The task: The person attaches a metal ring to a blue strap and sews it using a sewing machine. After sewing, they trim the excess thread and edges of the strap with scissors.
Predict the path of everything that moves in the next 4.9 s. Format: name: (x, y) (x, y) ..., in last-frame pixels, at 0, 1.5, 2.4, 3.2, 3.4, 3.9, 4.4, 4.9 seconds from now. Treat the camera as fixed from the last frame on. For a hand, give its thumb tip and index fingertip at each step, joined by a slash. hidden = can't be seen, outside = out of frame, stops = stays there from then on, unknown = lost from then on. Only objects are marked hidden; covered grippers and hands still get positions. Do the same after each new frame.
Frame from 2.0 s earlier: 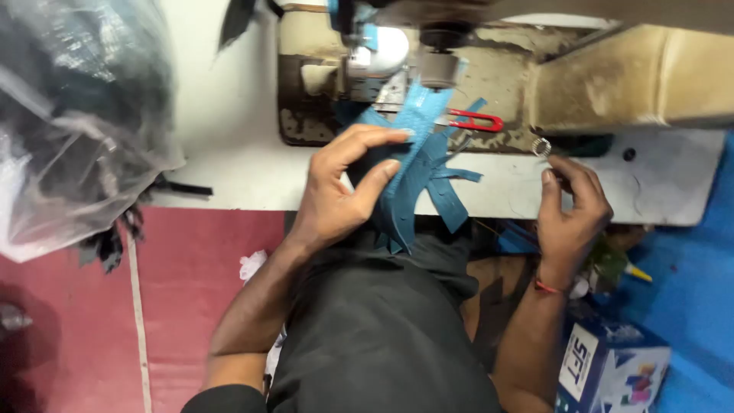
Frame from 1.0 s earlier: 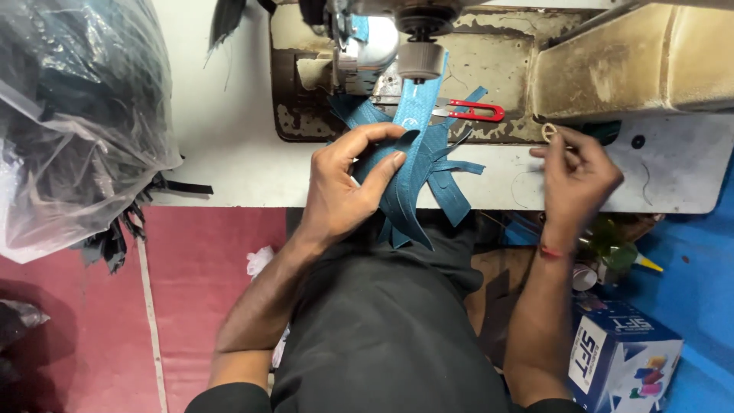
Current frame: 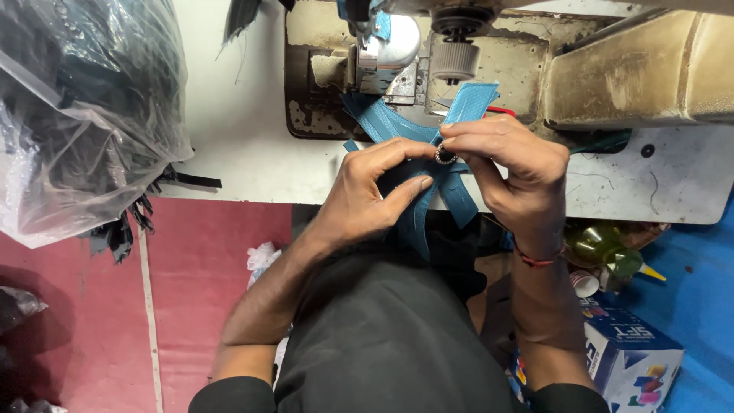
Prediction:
blue sandal strap piece: (436, 163) (434, 160) (427, 152) (440, 148) stops
rhinestone metal ring: (446, 153) (437, 154) (425, 155) (438, 156) (440, 154) (437, 158) stops
left hand: (425, 184)/(433, 154) (424, 165)/(431, 149) (422, 159)/(413, 152) (429, 156)/(429, 147) (434, 158)/(434, 145) (438, 166)/(427, 144) (439, 169)/(434, 151) (433, 166)/(435, 141)
right hand: (459, 144)/(451, 138) (450, 143)/(457, 130) (438, 159)/(448, 134) (442, 160)/(444, 142) (445, 162)/(447, 142) (455, 163)/(455, 143) (452, 161)/(457, 138) (448, 162)/(456, 146)

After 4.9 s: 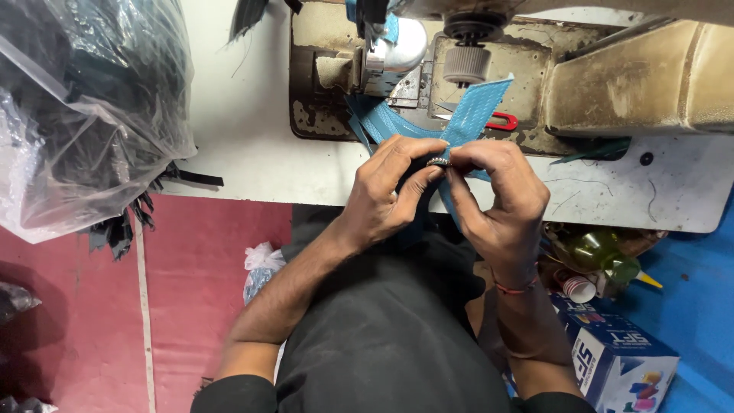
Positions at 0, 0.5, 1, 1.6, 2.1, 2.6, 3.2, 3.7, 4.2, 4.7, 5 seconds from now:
blue sandal strap piece: (447, 151) (442, 153) (438, 152) (444, 153) (442, 155) (444, 162) (438, 165) stops
left hand: (436, 171)/(439, 147) (433, 168)/(434, 158) (422, 166)/(424, 156) (436, 168)/(431, 161) (439, 178)/(426, 160) (446, 198)/(440, 151) (419, 180)/(438, 143) (435, 175)/(438, 150) (433, 175)/(425, 145) (433, 177)/(423, 140) (434, 179)/(427, 137)
right hand: (451, 168)/(460, 153) (447, 171)/(462, 149) (437, 172)/(451, 155) (443, 177)/(456, 148) (448, 169)/(455, 153) (453, 157)/(462, 145) (459, 144)/(460, 140) (461, 153)/(463, 140) (457, 161)/(519, 92) (454, 167)/(523, 92) (450, 164)/(507, 94)

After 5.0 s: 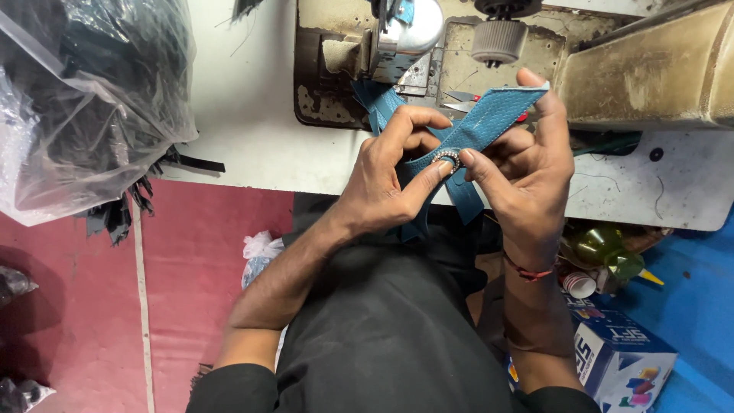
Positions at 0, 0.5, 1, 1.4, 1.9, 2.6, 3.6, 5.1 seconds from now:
blue sandal strap piece: (452, 151) (451, 164) (451, 162) (452, 160) (447, 163) (433, 165) (420, 172) (286, 10)
rhinestone metal ring: (445, 161) (452, 163) (453, 160) (454, 157) (451, 159) (438, 161) (427, 171) hidden
left hand: (447, 167)/(442, 124) (424, 182)/(452, 127) (434, 172)/(453, 128) (439, 164)/(452, 125) (430, 161)/(449, 132) (434, 177)/(425, 134) (426, 182)/(416, 158) (308, 44)/(305, 35)
right hand: (464, 153)/(527, 81) (472, 146)/(539, 71) (476, 142)/(530, 75) (476, 139)/(523, 73) (472, 140)/(517, 69) (450, 170)/(451, 145) (436, 173)/(440, 166) (454, 154)/(462, 135)

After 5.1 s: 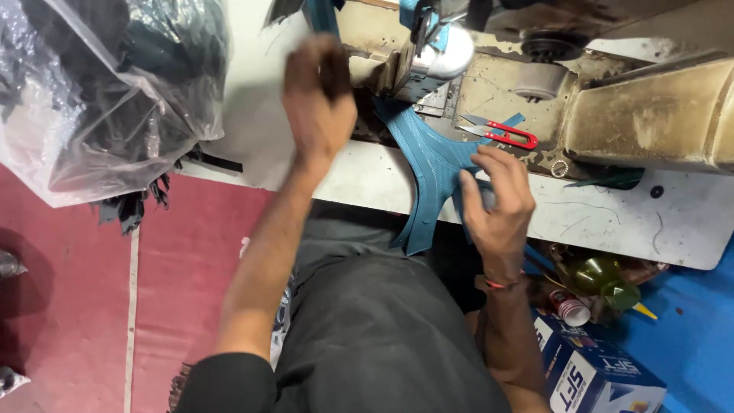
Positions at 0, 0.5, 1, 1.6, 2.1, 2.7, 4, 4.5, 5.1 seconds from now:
blue sandal strap piece: (321, 23) (304, 23) stops
blue sandal strap piece: (436, 161) (425, 156) (393, 186) (390, 182) (393, 177) (399, 147) (397, 141) (405, 141) (402, 165)
red thread snips: (503, 132) (503, 132) (503, 132) (503, 132) (503, 132) (478, 122) outside (512, 153) (463, 201)
blue sandal strap piece: (422, 21) (422, 21) (422, 21) (422, 21) (422, 21) (422, 21) outside outside outside
left hand: (338, 57)/(337, 49) (401, 149)/(387, 139) (399, 116)/(380, 74) (391, 88)/(385, 53) (391, 81)/(381, 46) (393, 56)/(390, 22) outside (403, 76)/(392, 34) (400, 93)/(393, 58)
right hand: (466, 173)/(477, 156) (419, 167)/(439, 130) (401, 182)/(414, 134) (399, 160)/(415, 112) (408, 171)/(416, 124) (479, 134)/(484, 112) (460, 39)/(470, 33) (489, 122)/(476, 117) (425, 184)/(428, 151)

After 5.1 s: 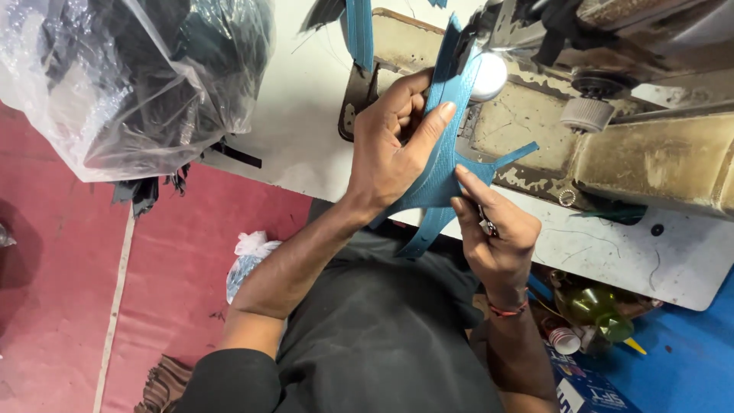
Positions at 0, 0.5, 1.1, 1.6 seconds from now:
blue sandal strap piece: (438, 178) (431, 150) (434, 118) (440, 103)
red thread snips: (485, 220) (476, 203) (487, 166) (506, 139)
left hand: (447, 110)/(444, 75) (430, 118)/(430, 75) (413, 122)/(413, 85) (417, 112)/(417, 75)
right hand: (455, 199)/(464, 168) (447, 175)/(457, 143) (458, 144)/(467, 108) (472, 117)/(481, 92)

